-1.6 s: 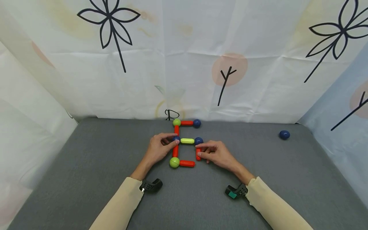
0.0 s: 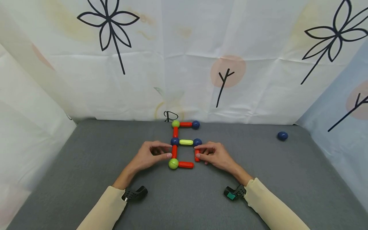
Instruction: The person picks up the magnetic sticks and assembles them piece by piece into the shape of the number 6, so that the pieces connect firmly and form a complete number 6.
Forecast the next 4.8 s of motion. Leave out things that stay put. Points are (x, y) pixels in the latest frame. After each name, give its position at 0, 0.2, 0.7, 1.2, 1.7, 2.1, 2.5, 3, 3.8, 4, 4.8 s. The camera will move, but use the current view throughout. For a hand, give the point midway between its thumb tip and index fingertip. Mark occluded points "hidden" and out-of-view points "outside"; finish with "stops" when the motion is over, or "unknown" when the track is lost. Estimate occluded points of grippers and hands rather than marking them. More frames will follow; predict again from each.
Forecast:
dark blue magnetic ball: (282, 136) (282, 136) (282, 136) (282, 136) (282, 136) (282, 136) (282, 136) (282, 136) (282, 136) (282, 136) (274, 133)
left hand: (170, 153) (172, 161) (175, 165) stops
right hand: (195, 154) (196, 154) (196, 154) (195, 154) (196, 153) (196, 152) (196, 152) (199, 149) (260, 121) (275, 123) (275, 130)

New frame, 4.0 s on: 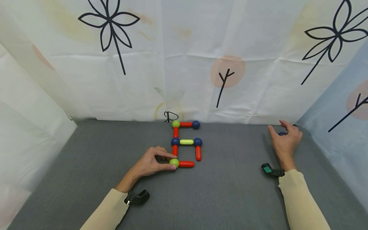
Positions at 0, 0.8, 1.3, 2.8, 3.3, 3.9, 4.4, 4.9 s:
dark blue magnetic ball: (282, 135) (274, 133) (270, 133) (207, 154) (200, 163) stops
right hand: (276, 123) (275, 130) (270, 131) (205, 156) (197, 166) (197, 163) (202, 145) (198, 142)

